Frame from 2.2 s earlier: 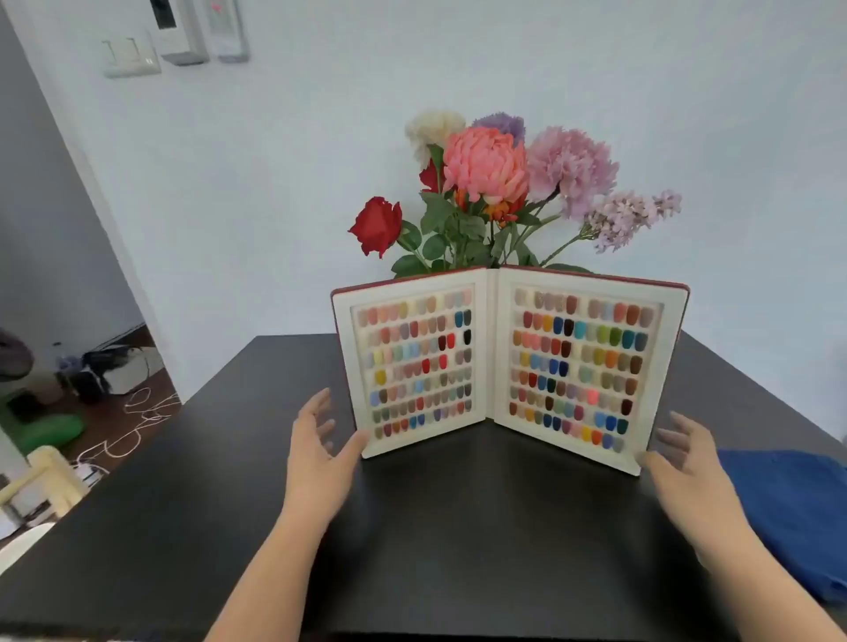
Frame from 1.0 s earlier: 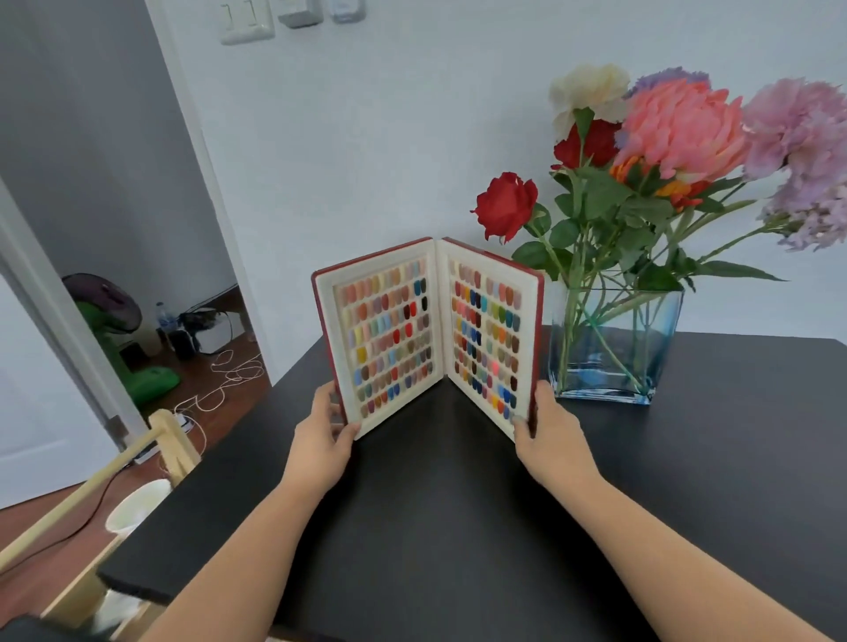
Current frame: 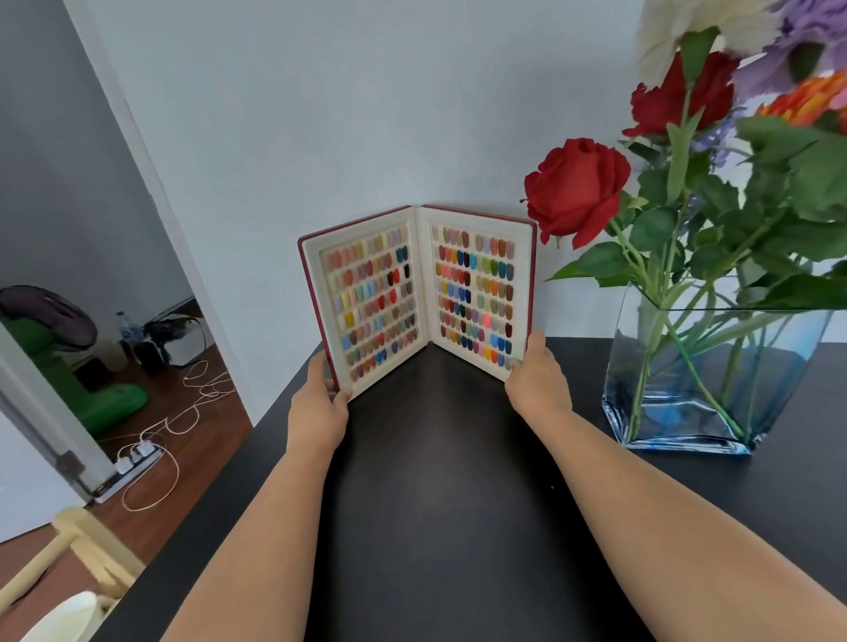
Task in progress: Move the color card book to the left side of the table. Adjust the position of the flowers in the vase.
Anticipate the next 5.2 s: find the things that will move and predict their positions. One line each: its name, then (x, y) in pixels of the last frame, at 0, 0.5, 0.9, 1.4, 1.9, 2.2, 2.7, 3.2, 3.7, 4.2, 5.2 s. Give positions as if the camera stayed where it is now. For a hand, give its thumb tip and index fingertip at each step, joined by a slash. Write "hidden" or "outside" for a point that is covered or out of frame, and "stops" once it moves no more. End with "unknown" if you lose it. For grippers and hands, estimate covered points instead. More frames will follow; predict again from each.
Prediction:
bunch of colorful flowers: (741, 165) (741, 165) (741, 165) (741, 165) (741, 150) (756, 123) (775, 93) (711, 146) (736, 144) (704, 140) (691, 140)
left hand: (344, 391)/(326, 352) (346, 377)/(329, 337) (372, 402)/(341, 366) (646, 313)/(659, 305) (767, 245)/(726, 231) (791, 140)/(741, 136) (762, 164)/(724, 144) (721, 236)/(679, 209) (751, 237)/(694, 203) (736, 221)/(691, 178) (740, 227)/(700, 188)
right hand: (506, 368)/(522, 341) (512, 351)/(523, 336) (514, 378)/(535, 347) (792, 382)/(787, 377) outside outside outside (840, 174)/outside outside outside (844, 169)/(844, 167)

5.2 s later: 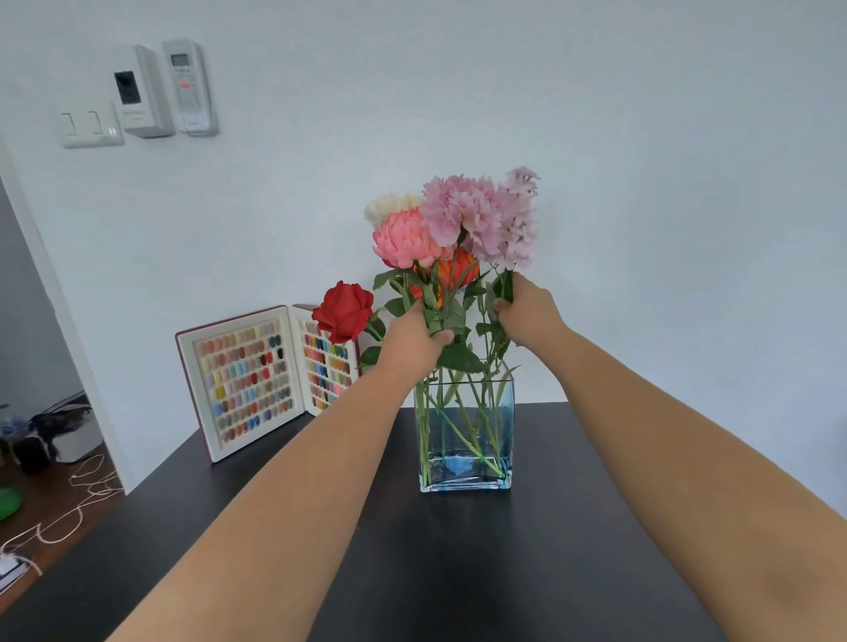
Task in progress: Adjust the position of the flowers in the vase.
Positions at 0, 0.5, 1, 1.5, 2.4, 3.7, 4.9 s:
bunch of colorful flowers: (447, 271) (441, 276) (468, 288) (448, 301) (467, 288) (478, 278) (481, 278)
left hand: (449, 331)/(433, 306) (450, 345)/(432, 320) (454, 354)/(459, 346) (392, 357)/(390, 348) (436, 350)/(439, 355) (436, 339)/(431, 305) (449, 351)/(442, 353)
right hand: (500, 298)/(504, 296) (484, 329)/(501, 324) (486, 350)/(508, 312) (503, 372)/(512, 335) (456, 351)/(469, 365) (468, 338)/(473, 356) (483, 350)/(476, 340)

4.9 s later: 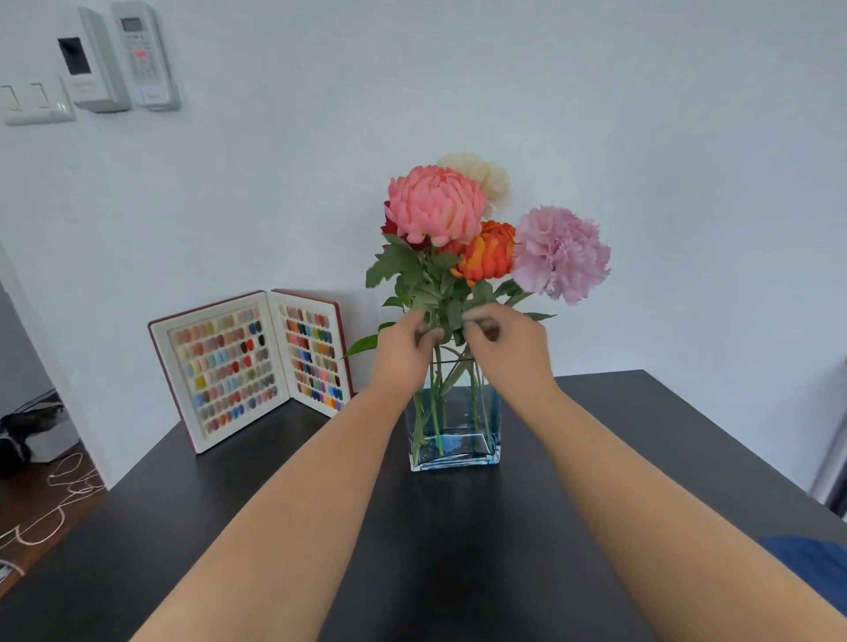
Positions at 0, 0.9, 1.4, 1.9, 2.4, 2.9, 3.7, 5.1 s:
bunch of colorful flowers: (466, 254) (451, 224) (457, 242) (438, 263) (414, 273) (404, 274) (417, 245) (417, 257)
left hand: (436, 331)/(428, 333) (415, 309)/(409, 311) (431, 323)/(424, 304) (430, 360)/(420, 340) (415, 376)/(401, 357) (448, 354)/(402, 342) (419, 324)/(406, 306) (411, 358)/(391, 327)
right hand: (470, 328)/(463, 318) (508, 267)/(503, 263) (470, 295)/(473, 288) (456, 335)/(473, 300) (511, 334)/(508, 335) (456, 321)/(477, 307) (474, 300)/(485, 299) (476, 345)/(483, 310)

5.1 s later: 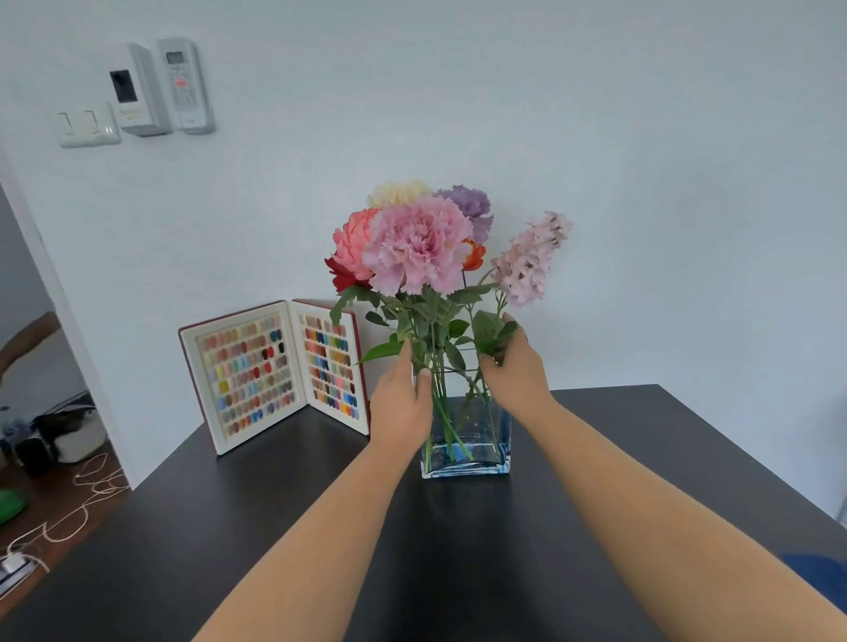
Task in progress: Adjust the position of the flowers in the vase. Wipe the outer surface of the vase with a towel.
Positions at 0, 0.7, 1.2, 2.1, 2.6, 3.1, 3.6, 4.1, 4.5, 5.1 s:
bunch of colorful flowers: (430, 270) (429, 273) (422, 273) (459, 274) (467, 271) (465, 271) (476, 273) (481, 277) stops
left hand: (423, 366)/(404, 336) (418, 359)/(411, 341) (421, 354)/(412, 323) (463, 333)/(460, 336) (402, 385)/(409, 374) (400, 338)/(396, 342) (405, 322)/(416, 309) (408, 355)/(410, 331) (468, 373)/(478, 343) (556, 500)/(569, 483)
right hand: (486, 355)/(493, 321) (474, 344)/(470, 317) (434, 336)/(441, 311) (487, 338)/(487, 351) (489, 384)/(494, 367) (462, 367)/(460, 355) (466, 340)/(468, 358) (500, 376)/(487, 371) (520, 337)/(529, 341) (686, 476)/(680, 468)

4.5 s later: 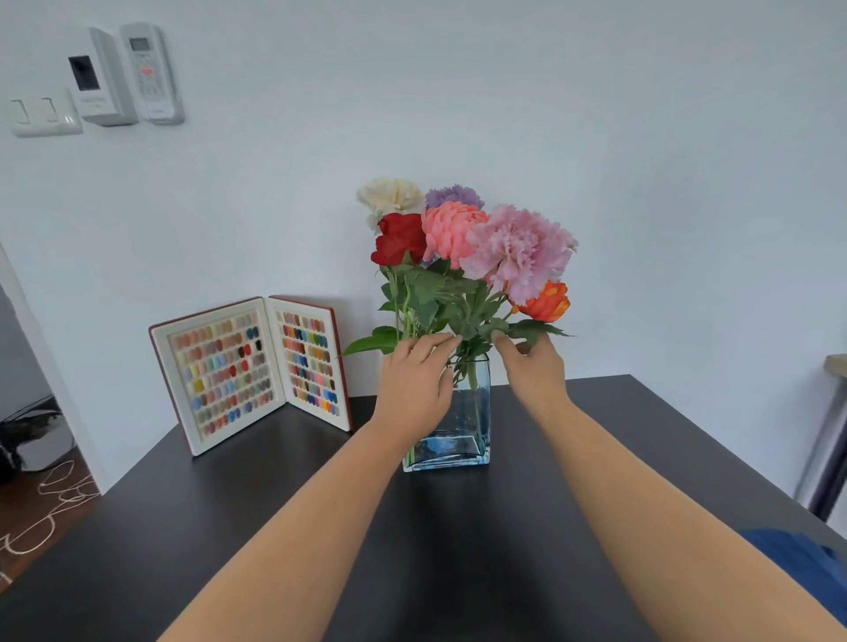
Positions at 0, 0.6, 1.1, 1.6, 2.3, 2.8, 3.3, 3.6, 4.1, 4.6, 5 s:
dark blue towel: (805, 564) (805, 564) outside outside (662, 523) (461, 381) (433, 413) (422, 373) (429, 425) (439, 427) (444, 422)
left hand: (447, 366)/(456, 336) (533, 487)/(545, 470) (702, 548)/(667, 542) (703, 530)/(687, 502) (497, 415)/(484, 404) (394, 362)/(386, 355) (403, 362)/(413, 345) (406, 362)/(412, 351) (403, 361)/(402, 348) stops
right hand: (497, 329)/(506, 333) (654, 459)/(649, 452) (803, 566)/(821, 536) (781, 548)/(790, 502) (536, 439)/(548, 398) (466, 396)/(444, 379) (450, 456)/(432, 445) (456, 391)/(438, 379) (444, 479)/(424, 462) (457, 477)/(436, 459) (453, 475)/(432, 459)

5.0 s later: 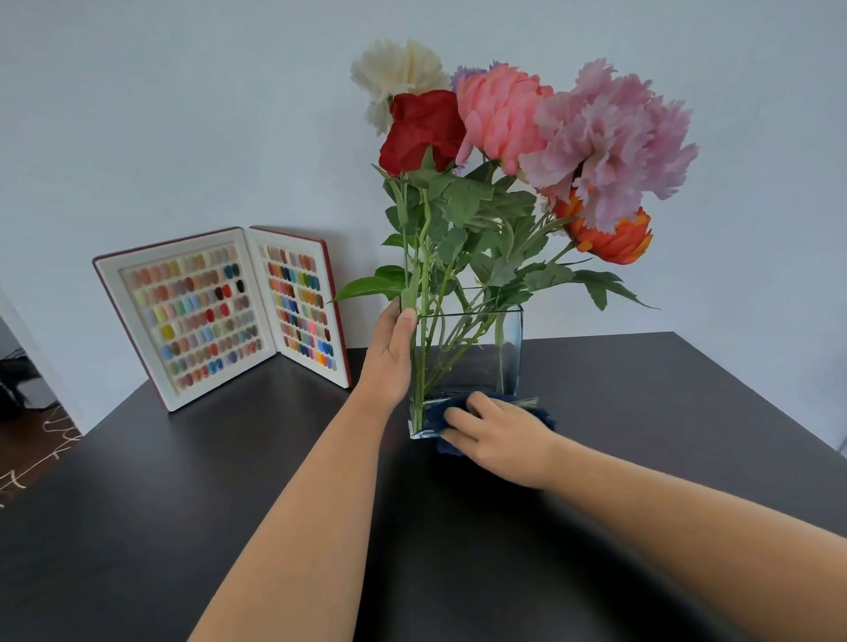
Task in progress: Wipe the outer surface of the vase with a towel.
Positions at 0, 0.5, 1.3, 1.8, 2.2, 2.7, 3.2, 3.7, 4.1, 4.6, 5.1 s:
dark blue towel: (487, 416) (503, 411) (511, 417) (451, 421) (512, 417) (495, 367) (457, 411) (478, 391) (504, 338) (507, 380) (433, 336)
right hand: (470, 446)/(445, 428) (507, 435)/(478, 412) (527, 443)/(496, 416) (436, 447)/(427, 440) (501, 452)/(487, 436) (510, 381)/(482, 355) (450, 440)/(437, 437) (482, 410)/(461, 402) (518, 341)/(495, 330) (520, 386)/(495, 373) (450, 348)/(421, 335)

